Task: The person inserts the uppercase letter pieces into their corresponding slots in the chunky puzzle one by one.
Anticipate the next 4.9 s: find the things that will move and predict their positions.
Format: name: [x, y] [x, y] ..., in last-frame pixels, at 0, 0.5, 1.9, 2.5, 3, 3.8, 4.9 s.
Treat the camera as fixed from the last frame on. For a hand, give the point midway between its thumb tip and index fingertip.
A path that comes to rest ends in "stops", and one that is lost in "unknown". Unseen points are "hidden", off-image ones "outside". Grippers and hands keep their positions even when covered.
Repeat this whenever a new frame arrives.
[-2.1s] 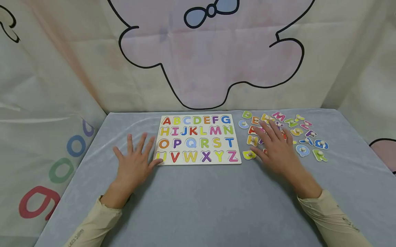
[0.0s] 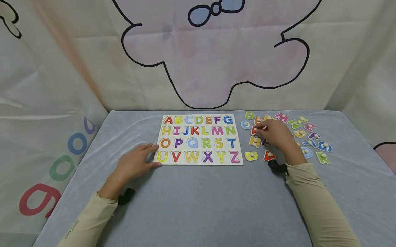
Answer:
red letter A piece: [254, 131] [251, 132] [236, 144] [236, 145] [228, 139] [198, 130] [169, 121]
right hand: [258, 131] [254, 132] [239, 144] [239, 145] [231, 140] [202, 131] [173, 119]

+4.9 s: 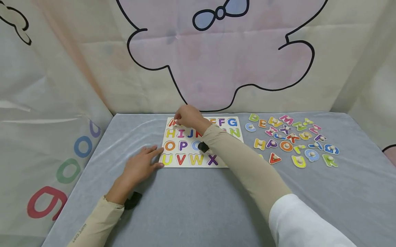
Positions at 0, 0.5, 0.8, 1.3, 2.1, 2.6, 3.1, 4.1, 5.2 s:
yellow letter B piece: [257, 159] [257, 159] [257, 159] [257, 159] [257, 159] [257, 159] [255, 159] [243, 155] [243, 155]
right hand: [177, 122] [174, 121] [173, 122] [176, 120] [237, 123] [262, 134] [260, 161] [247, 154] [246, 154]

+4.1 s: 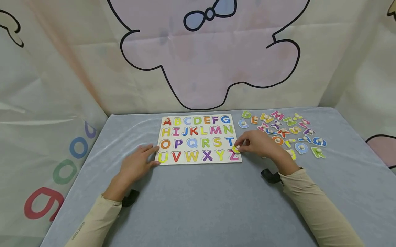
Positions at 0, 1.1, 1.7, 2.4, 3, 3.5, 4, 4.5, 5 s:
yellow letter B piece: [236, 150] [236, 149] [236, 147] [224, 138] [202, 128] [187, 123] [179, 122] stops
right hand: [240, 149] [239, 149] [239, 147] [226, 138] [201, 127] [188, 123] [180, 121] stops

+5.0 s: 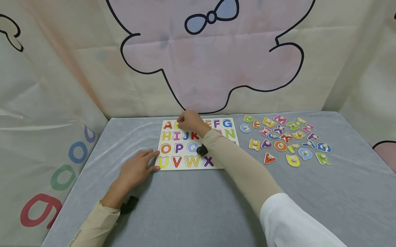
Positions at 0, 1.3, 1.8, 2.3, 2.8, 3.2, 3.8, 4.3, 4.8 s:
light blue letter C piece: [245, 128] [245, 128] [244, 128] [243, 128] [235, 131] [231, 133] [232, 134] [230, 137] [226, 139]
right hand: [179, 123] [247, 124] [248, 127] [248, 126] [238, 129] [235, 132] [235, 132] [233, 136] [229, 138]

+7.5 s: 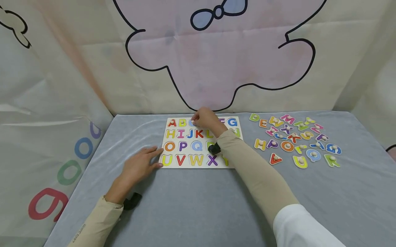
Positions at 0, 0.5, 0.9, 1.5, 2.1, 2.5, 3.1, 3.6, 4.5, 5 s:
green letter D piece: [254, 117] [254, 117] [254, 117] [253, 117] [252, 118] [241, 122] [234, 133] [234, 133] [233, 133] [228, 132]
right hand: [195, 122] [228, 110] [255, 111] [259, 116] [257, 116] [245, 120] [238, 133] [237, 133] [236, 133] [231, 132]

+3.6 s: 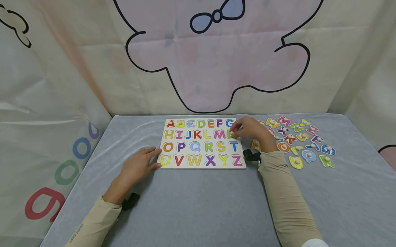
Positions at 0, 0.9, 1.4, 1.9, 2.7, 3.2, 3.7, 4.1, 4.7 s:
green letter D piece: [231, 134] [231, 133] [226, 132] [223, 133] [222, 132] [219, 130] [205, 124] [201, 123] [201, 124]
right hand: [235, 134] [234, 134] [229, 132] [226, 132] [225, 132] [221, 129] [207, 123] [203, 123] [207, 122]

